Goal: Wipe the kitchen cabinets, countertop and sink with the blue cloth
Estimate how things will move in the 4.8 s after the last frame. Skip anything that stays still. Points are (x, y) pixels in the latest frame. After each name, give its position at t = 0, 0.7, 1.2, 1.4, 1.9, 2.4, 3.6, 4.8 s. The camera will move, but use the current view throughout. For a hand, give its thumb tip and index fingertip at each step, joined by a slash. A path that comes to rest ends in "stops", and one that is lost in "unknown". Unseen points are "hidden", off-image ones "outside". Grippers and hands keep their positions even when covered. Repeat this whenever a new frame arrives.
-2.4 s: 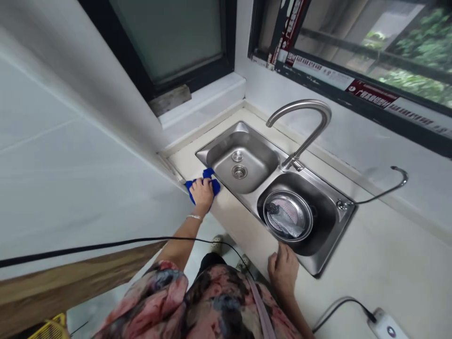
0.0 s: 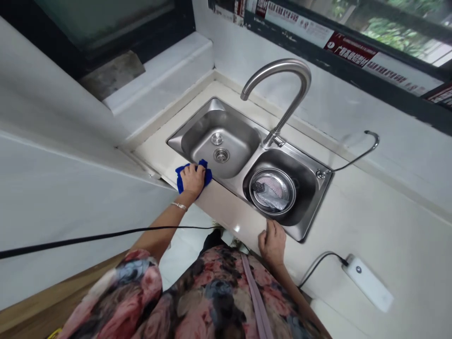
blue cloth: (194, 175) (201, 180) (248, 218) (222, 200) (190, 177) (245, 221) (237, 206) (204, 180)
left hand: (203, 172)/(202, 169) (211, 176)/(209, 173) (260, 224)/(261, 221) (233, 201)/(233, 197) (200, 175)/(199, 171) (258, 229)/(259, 226) (249, 206)/(247, 201) (201, 172)/(195, 165)

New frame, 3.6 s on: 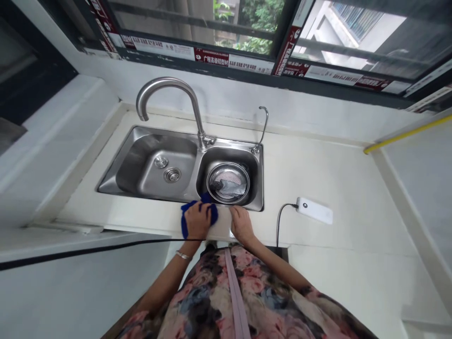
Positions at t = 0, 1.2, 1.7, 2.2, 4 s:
blue cloth: (199, 215) (157, 209) (158, 210) (157, 209) hidden
steel pot with steamer insert: (228, 183) hidden (229, 182) (231, 177) (291, 171)
left hand: (209, 209)/(207, 205) (149, 203)/(141, 200) stops

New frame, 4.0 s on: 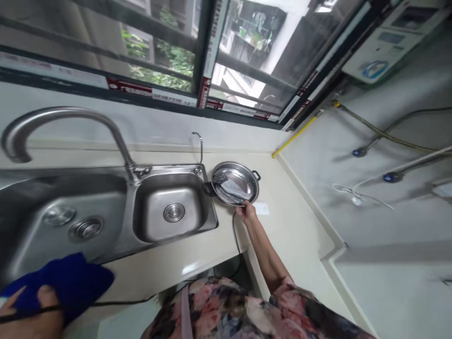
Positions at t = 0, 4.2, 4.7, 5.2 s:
blue cloth: hidden (243, 180) (211, 165) (213, 187)
steel pot with steamer insert: (234, 184) (275, 166) stops
right hand: (242, 201)/(243, 201) (244, 177)/(245, 173) (213, 165)/(213, 157) (214, 189)/(214, 181)

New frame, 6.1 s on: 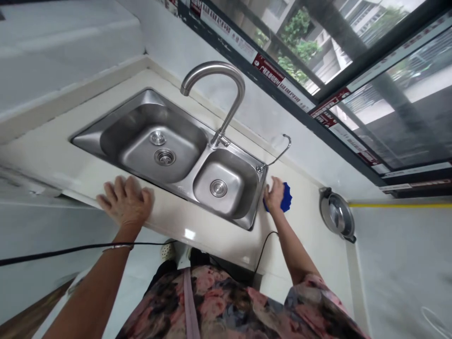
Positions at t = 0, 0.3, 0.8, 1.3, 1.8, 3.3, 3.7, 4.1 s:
round metal drain strainer: (218, 187) (218, 187) (219, 189) (227, 188) (234, 188) (240, 191) (235, 191) (231, 192)
right hand: (266, 187)/(268, 177) (219, 192)/(218, 188) (216, 190)/(217, 188) unknown

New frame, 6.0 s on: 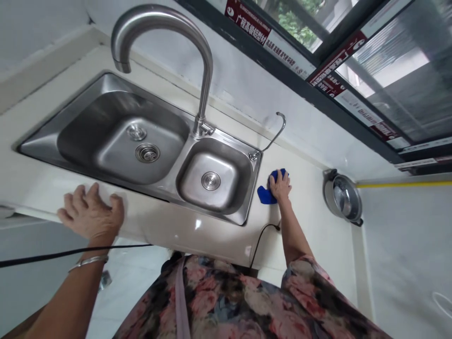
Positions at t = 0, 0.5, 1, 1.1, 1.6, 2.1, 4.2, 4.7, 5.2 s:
blue cloth: (274, 186) (250, 206) (277, 176) (278, 177) (230, 218) (174, 202) (272, 187) stops
steel gooseneck faucet: (192, 33) (192, 33) (192, 33) (192, 33) (192, 33) (192, 33) (230, 66) (229, 64) (216, 60)
right hand: (273, 176)/(278, 171) (246, 192)/(247, 187) (273, 170)/(279, 165) (266, 175)/(275, 169) (228, 220)/(227, 212) (177, 203)/(177, 195) (202, 131)/(209, 137) (217, 123)/(218, 133) (238, 149)/(234, 151)

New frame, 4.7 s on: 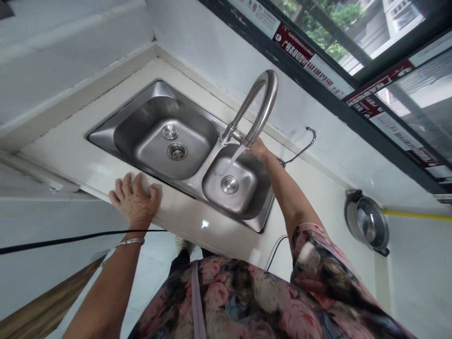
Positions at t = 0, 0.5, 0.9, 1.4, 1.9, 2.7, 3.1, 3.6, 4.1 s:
round metal drain strainer: (230, 185) (230, 185) (229, 184) (230, 184) (237, 186) (238, 181) (230, 184) stops
right hand: (248, 130)/(246, 139) (265, 156)/(259, 158) (229, 188)/(230, 187) (229, 186)/(232, 185) (238, 190)/(240, 185) (240, 187)/(242, 183) (229, 188)/(231, 184) (230, 187)/(228, 184) (236, 142)/(238, 137)

